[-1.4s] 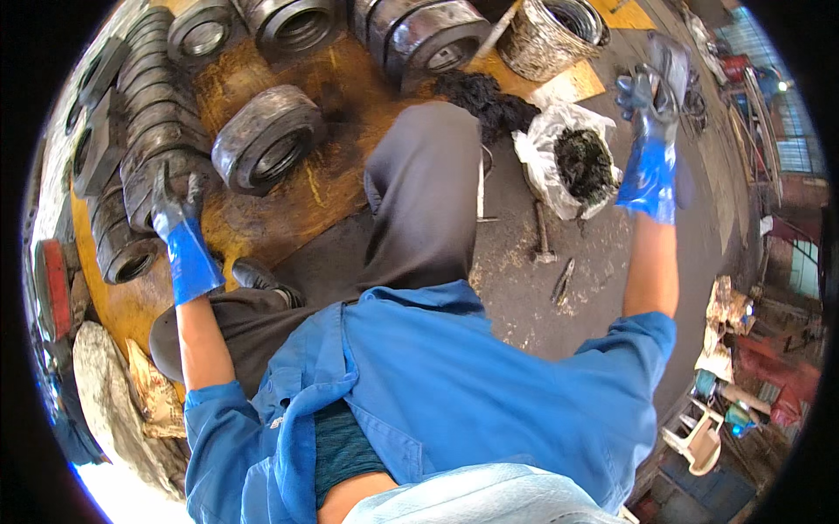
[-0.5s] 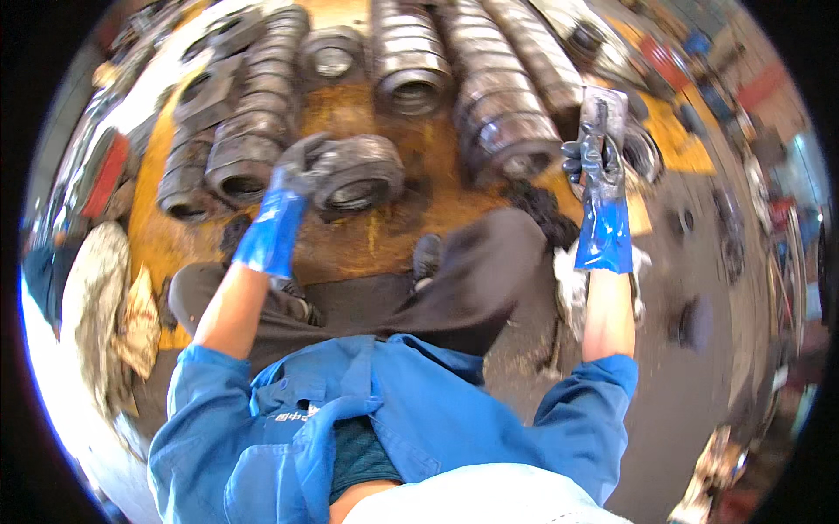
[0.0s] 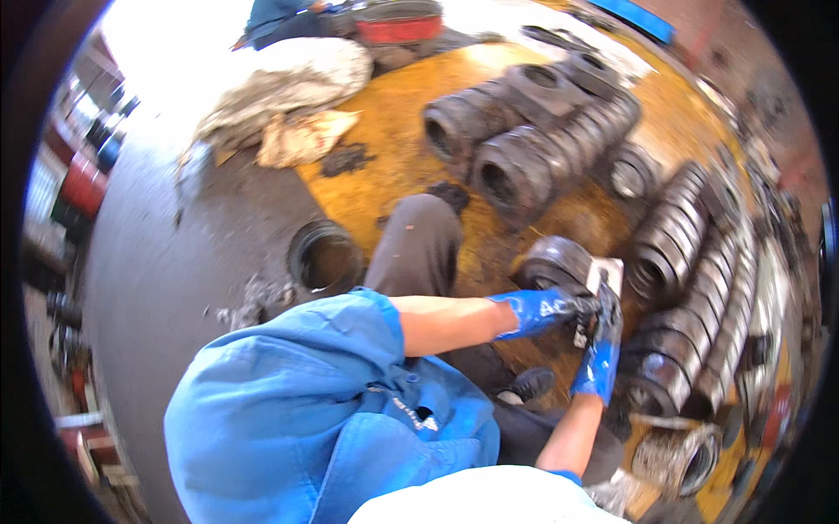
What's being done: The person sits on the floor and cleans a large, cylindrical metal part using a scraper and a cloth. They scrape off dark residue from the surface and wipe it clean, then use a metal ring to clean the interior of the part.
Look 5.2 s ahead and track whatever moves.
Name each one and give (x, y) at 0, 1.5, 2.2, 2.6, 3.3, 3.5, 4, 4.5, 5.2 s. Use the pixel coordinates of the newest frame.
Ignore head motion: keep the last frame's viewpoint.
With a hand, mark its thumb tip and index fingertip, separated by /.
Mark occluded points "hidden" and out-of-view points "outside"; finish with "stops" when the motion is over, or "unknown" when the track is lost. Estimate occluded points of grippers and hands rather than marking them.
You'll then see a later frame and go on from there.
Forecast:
flat metal trowel scraper: (603, 286) (579, 276) (534, 213) (520, 202) (518, 264) (524, 256) (522, 260) (515, 243) (520, 246)
left hand: (594, 305)/(604, 311) (579, 281)/(584, 291) (536, 194)/(546, 205) (522, 198)/(524, 203) (521, 274)/(530, 262) (526, 272)/(530, 264) (523, 277)/(523, 273) (512, 263)/(523, 262) (506, 261)/(513, 263)
right hand: (603, 293)/(603, 283) (575, 309)/(585, 292) (624, 298)/(638, 289) (602, 256)/(614, 248) (594, 260)/(603, 258) stops

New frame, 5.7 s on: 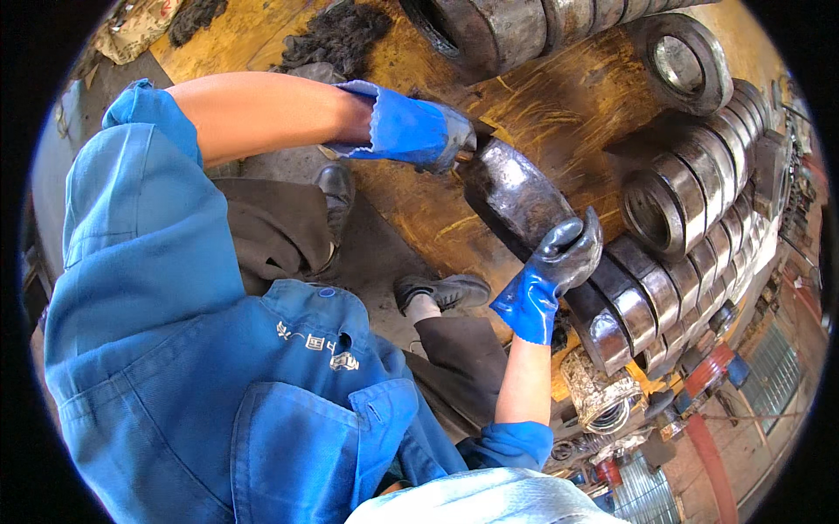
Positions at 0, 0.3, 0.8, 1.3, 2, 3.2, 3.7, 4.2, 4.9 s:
flat metal trowel scraper: (472, 131) (467, 137) (463, 138) (457, 136) (442, 137) (470, 145) (468, 142) (468, 134) (460, 165)
left hand: (439, 159)/(463, 155) (431, 164)/(451, 158) (421, 185)/(436, 191) (435, 134)/(436, 128) (447, 118)/(444, 108) (451, 149)/(457, 145) (447, 156)/(451, 150) (445, 171)/(459, 160) (451, 207)/(453, 197)

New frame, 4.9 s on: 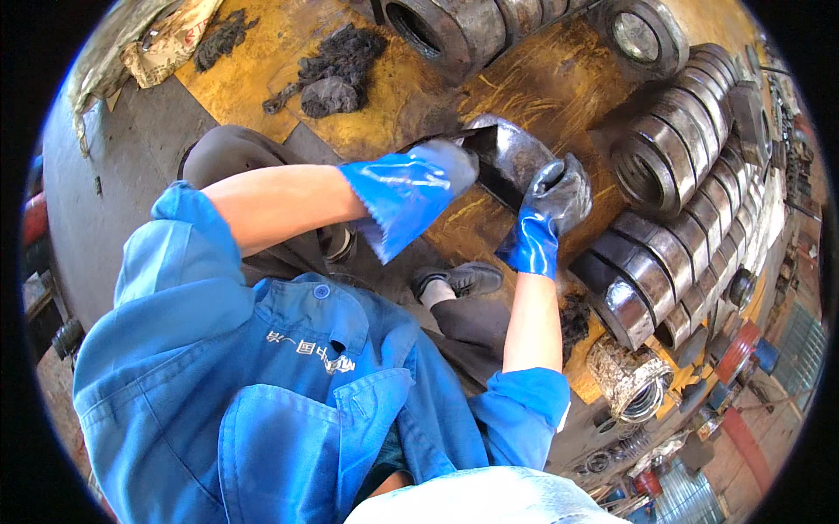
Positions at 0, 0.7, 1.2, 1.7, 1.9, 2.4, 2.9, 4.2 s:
flat metal trowel scraper: (452, 136) (455, 156) (464, 151) (460, 145) (444, 129) (428, 151) (456, 194) (476, 231)
left hand: (450, 173)/(451, 165) (448, 177)/(457, 166) (459, 196)/(463, 187) (447, 172)/(451, 163) (443, 161)/(444, 156) (430, 185)/(437, 171) (466, 225)/(474, 205) (462, 298)/(489, 281)
right hand: (561, 162)/(572, 159) (557, 160)/(569, 157) (558, 161)/(570, 156) (558, 162)/(570, 158) (560, 162)/(571, 159) (559, 160)/(575, 157) (468, 229)/(469, 221) (505, 242)/(497, 221)

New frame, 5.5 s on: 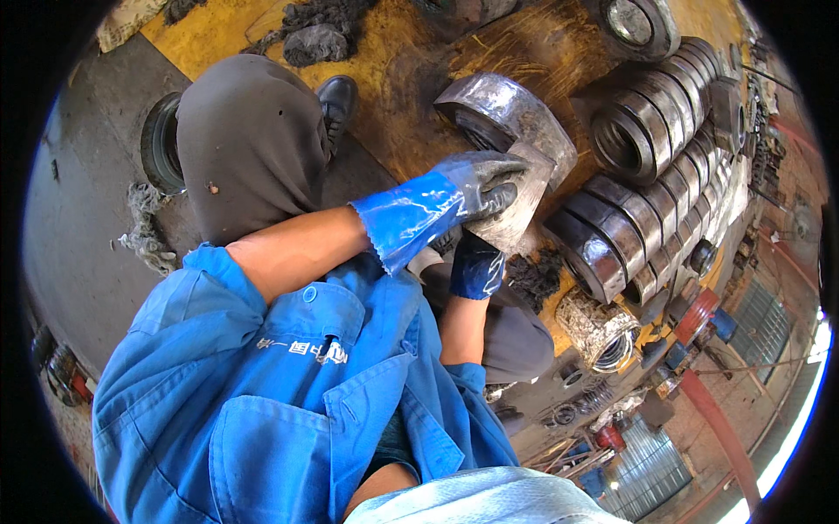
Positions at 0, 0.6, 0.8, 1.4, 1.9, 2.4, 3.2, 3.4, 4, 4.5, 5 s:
flat metal trowel scraper: (516, 199) (502, 176) (494, 167) (483, 156) (473, 144) (468, 141) (571, 157) (544, 126) (488, 120) (501, 146) (514, 147)
left hand: (512, 196)/(523, 167) (501, 166)/(509, 138) (492, 150)/(501, 129) (476, 143)/(489, 129) (467, 137)/(477, 126) (461, 131)/(469, 120) (513, 37)/(519, 34) (512, 30)/(518, 28) (498, 12)/(505, 9) (506, 12)/(512, 9) (499, 4)/(505, 1)
right hand: (479, 197)/(495, 176) (491, 171)/(492, 153) (493, 158)/(488, 141) (493, 154)/(484, 139) (483, 149)/(475, 137) (479, 151)/(466, 136) (566, 168)/(582, 164) (556, 147)/(571, 140) (501, 133)/(510, 120) (497, 115)/(514, 109) (518, 133)/(514, 120)

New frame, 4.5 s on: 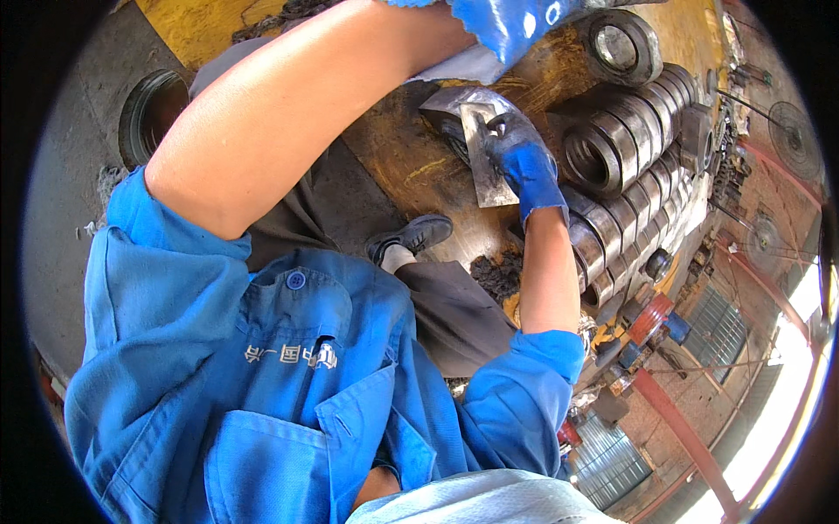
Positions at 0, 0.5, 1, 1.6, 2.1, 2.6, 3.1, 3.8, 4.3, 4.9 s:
flat metal trowel scraper: (486, 156) (498, 158) (511, 158) (515, 166) (513, 193) (521, 186) (589, 242) (473, 303) (491, 263) (537, 185)
large cylindrical metal part: (464, 123) (464, 123) (464, 123) (464, 123) (464, 123) (464, 123) (464, 123) (464, 123) (484, 124) (466, 140)
left hand: (519, 38)/(523, 34) (514, 29)/(517, 25) (516, 34)/(520, 29) (503, 22)/(507, 18) (476, 11)/(482, 10) (478, 9)/(483, 8) (506, 27)/(508, 26) (498, 60)/(500, 55) (550, 135)/(560, 125) (547, 143)/(561, 132)
right hand: (487, 127)/(500, 121) (504, 145)/(500, 132) (524, 149)/(524, 137) (532, 156)/(530, 149) (535, 182)/(532, 170) (535, 208)/(531, 203) (609, 257)/(608, 243) (460, 293)/(461, 290) (487, 272)/(484, 271) (547, 181)/(545, 171)

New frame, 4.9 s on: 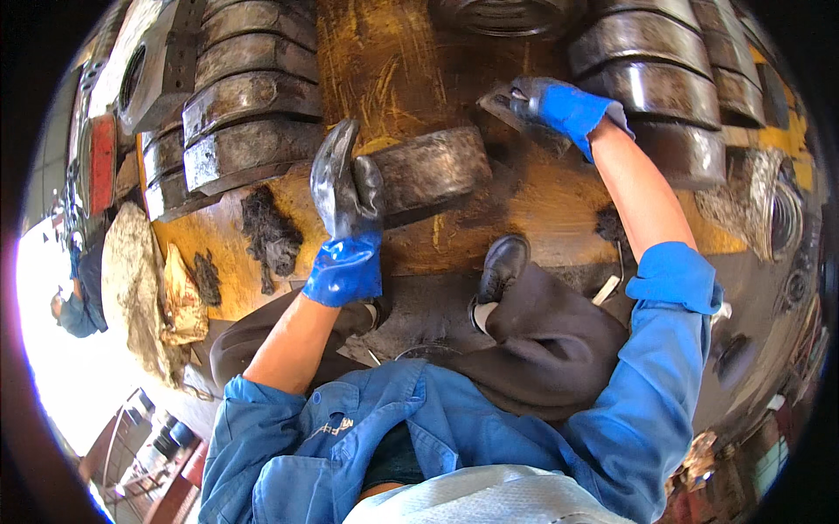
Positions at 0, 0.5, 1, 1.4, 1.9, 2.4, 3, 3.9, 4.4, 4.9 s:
flat metal trowel scraper: (518, 118) (421, 102) (387, 133) (404, 137) (426, 125) (460, 120) (473, 117) (505, 135) (488, 136) (493, 149)
large cylindrical metal part: (422, 174) (428, 204) (437, 199) (441, 193) (436, 188) (425, 180) (424, 171) (423, 164) stops
left hand: (363, 157)/(355, 129) (367, 237)/(360, 207) (360, 238)/(367, 207) (368, 246)/(374, 221) (376, 245)/(378, 224) (364, 152)/(339, 127) (356, 155)/(349, 130) (357, 155)/(351, 131) (357, 153)/(349, 130) (360, 149)/(354, 126)
right hand: (515, 102)/(505, 93) (423, 93)/(417, 86) (389, 123)/(393, 122) (410, 130)/(413, 127) (424, 109)/(428, 111) (454, 103)/(456, 104) (464, 95)/(466, 90) (500, 117)/(502, 115) (482, 127)/(485, 124) (494, 140)/(494, 139)

